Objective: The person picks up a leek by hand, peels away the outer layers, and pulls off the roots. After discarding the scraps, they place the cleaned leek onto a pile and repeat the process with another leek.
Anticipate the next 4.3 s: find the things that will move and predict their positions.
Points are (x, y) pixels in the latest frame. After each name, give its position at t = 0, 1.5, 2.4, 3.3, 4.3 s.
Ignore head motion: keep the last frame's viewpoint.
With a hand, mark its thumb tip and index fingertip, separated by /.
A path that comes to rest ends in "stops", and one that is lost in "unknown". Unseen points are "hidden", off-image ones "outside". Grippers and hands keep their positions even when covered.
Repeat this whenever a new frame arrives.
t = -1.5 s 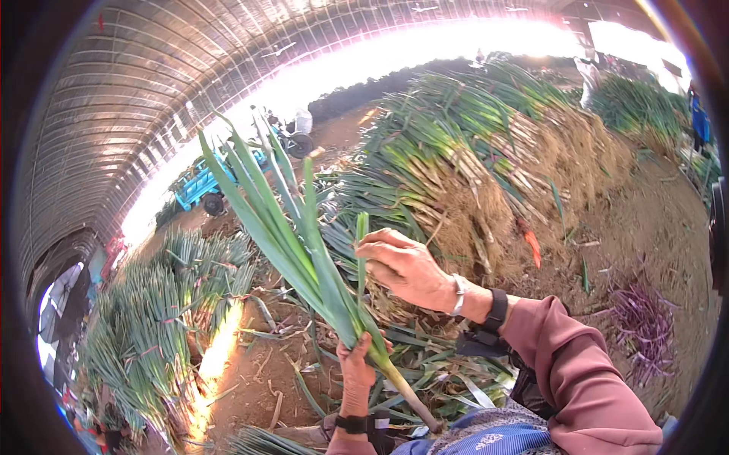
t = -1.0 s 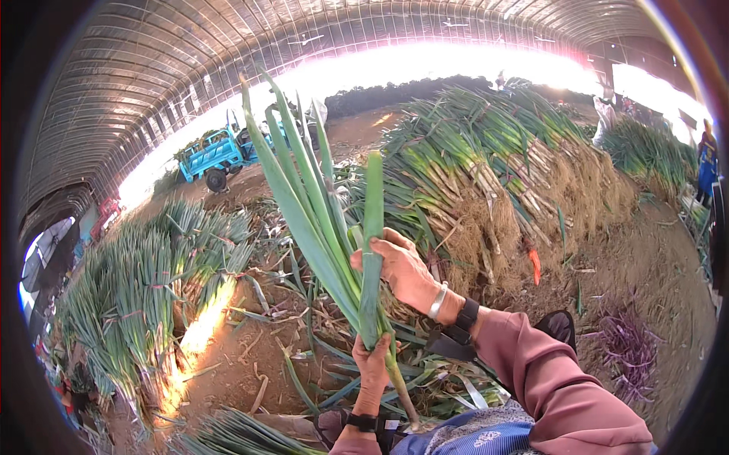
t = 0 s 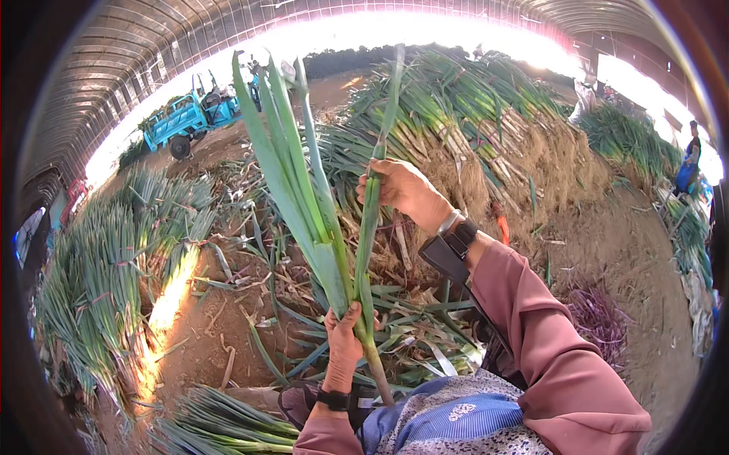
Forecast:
leek with long slender white stalk: (345, 293) (291, 286) (287, 290) (283, 302) (272, 286)
left hand: (358, 306)/(361, 302) (303, 290)/(304, 287) (319, 302)/(318, 298) (295, 309)/(295, 297) (286, 291)/(290, 283)
right hand: (368, 159)/(366, 168) (378, 323)/(379, 315) (352, 333)/(355, 336) (376, 314)/(373, 299) (342, 324)/(351, 312)

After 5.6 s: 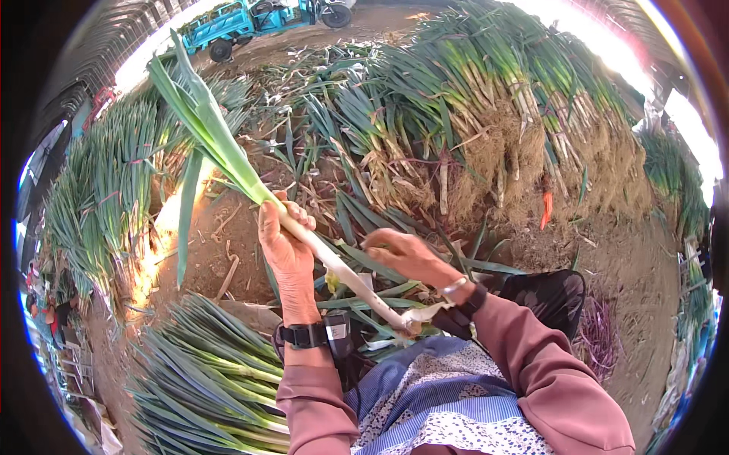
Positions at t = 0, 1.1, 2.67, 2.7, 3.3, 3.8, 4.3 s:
leek with long slender white stalk: (262, 196) (263, 206) (243, 216) (243, 219) (223, 233) (233, 228) (235, 232)
left hand: (266, 203)/(283, 193) (268, 208)/(258, 195) (234, 226)/(275, 208) (231, 229)/(272, 210) (200, 242)/(246, 230) (224, 241)/(272, 232) (212, 234)/(260, 229)
right hand: (381, 261)/(378, 255) (365, 258)/(372, 237) (375, 229)/(373, 233) (380, 226)/(377, 229) (419, 259)/(419, 254) (376, 269)/(376, 263) (396, 245)/(390, 248)

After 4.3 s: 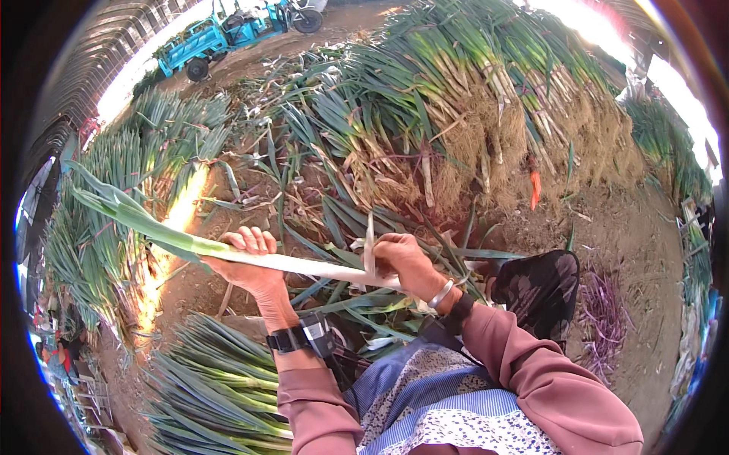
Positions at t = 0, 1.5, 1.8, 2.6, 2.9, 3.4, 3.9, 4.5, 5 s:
leek with long slender white stalk: (222, 251) (214, 264) (215, 262) (240, 247) (240, 246) (239, 243) (239, 247) (242, 250) (270, 250)
left hand: (201, 255)/(245, 246) (209, 270)/(208, 255) (189, 265)/(214, 249) (223, 233)/(244, 239) (226, 232)/(249, 240) (221, 231)/(247, 237) (217, 239)/(245, 240) (212, 236)/(236, 241) (256, 234)/(263, 241)
right hand: (379, 247)/(374, 249) (404, 290)/(399, 287) (441, 282)/(443, 275) (396, 291)/(397, 278) (392, 291)/(393, 284) (398, 275)/(394, 273) (397, 278)/(400, 274) (441, 288)/(418, 260) (427, 351)/(430, 358)

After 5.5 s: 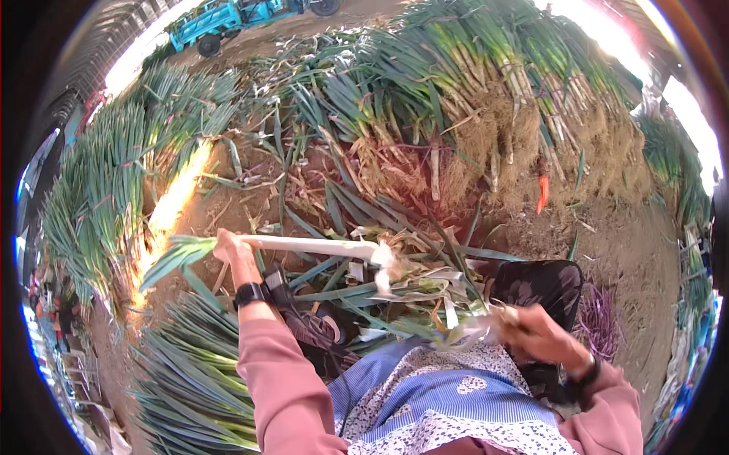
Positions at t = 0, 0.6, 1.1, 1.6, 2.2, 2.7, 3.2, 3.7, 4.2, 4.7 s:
leek with long slender white stalk: (233, 241) (224, 245) (146, 430) outside outside outside hidden hidden hidden hidden
leek with broad fanned leaves: hidden hidden hidden hidden hidden hidden hidden hidden (396, 118) (363, 157)
left hand: (220, 226)/(227, 232) (220, 225)/(232, 232) (132, 416)/(144, 422) outside outside outside (163, 415)/(158, 413) (287, 207)/(293, 203) (330, 231)/(336, 235) (332, 233)/(341, 234)
right hand: (501, 335)/(488, 322) (407, 299)/(412, 291) (447, 276)/(460, 274) (410, 301)/(421, 297) (427, 292)/(436, 284) (404, 293)/(413, 284) (412, 254)/(404, 250) (415, 234)/(415, 229) (413, 163)/(418, 160) (378, 235)/(385, 232)

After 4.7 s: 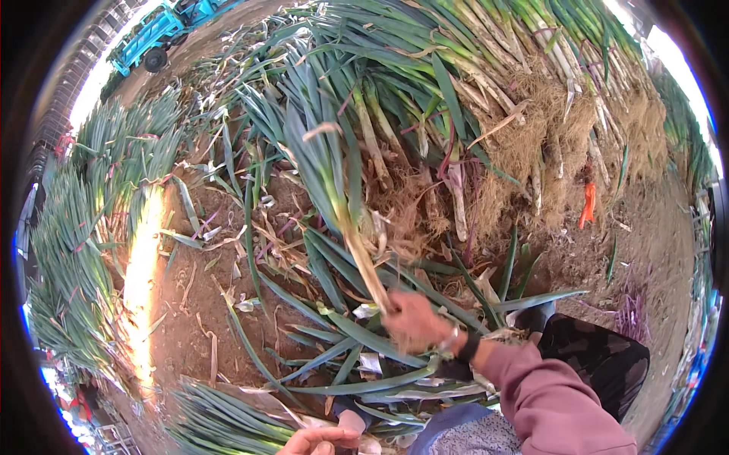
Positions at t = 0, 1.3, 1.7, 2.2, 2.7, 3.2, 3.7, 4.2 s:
leek with broad fanned leaves: (342, 216) (272, 390) (253, 392) (264, 395) (259, 407) (259, 441) (266, 435) (257, 418)
left hand: (330, 443)/(343, 435) (275, 394)/(271, 360) (267, 391)/(259, 364) (296, 368)/(300, 364) (298, 388)/(302, 382) (256, 432)/(266, 410) (288, 446)/(278, 400) (317, 403)/(300, 381)
right hand: (387, 319)/(394, 310) (476, 403)/(490, 386) (460, 404)/(472, 390) (434, 439)/(446, 421) (415, 446)/(436, 429) (428, 425)/(449, 415) (417, 430)/(433, 411) (427, 440)/(438, 426)

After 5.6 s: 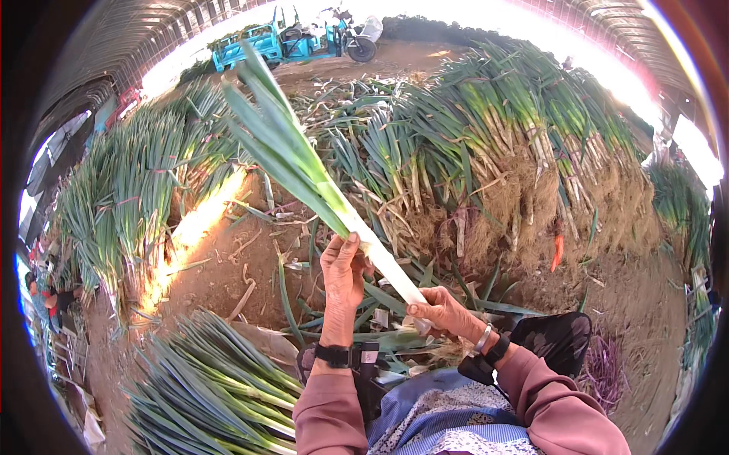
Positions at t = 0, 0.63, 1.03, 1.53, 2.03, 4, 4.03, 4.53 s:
leek with broad fanned leaves: (339, 210) (319, 222) (330, 193) (334, 232) (339, 236) (325, 238) stops
left hand: (349, 237)/(360, 237) (366, 266)/(370, 266) (367, 252)/(377, 243) (333, 236)/(345, 224) (339, 240)/(349, 230) (342, 238)/(333, 238) (343, 237)/(334, 238) (339, 237)/(337, 230)
right hand: (412, 304)/(409, 309) (407, 309)/(408, 315) (423, 281)/(414, 310) (388, 288)/(393, 268) (378, 295)/(388, 281) (415, 311)/(418, 307) (405, 303)/(409, 299) (388, 283)/(391, 280)

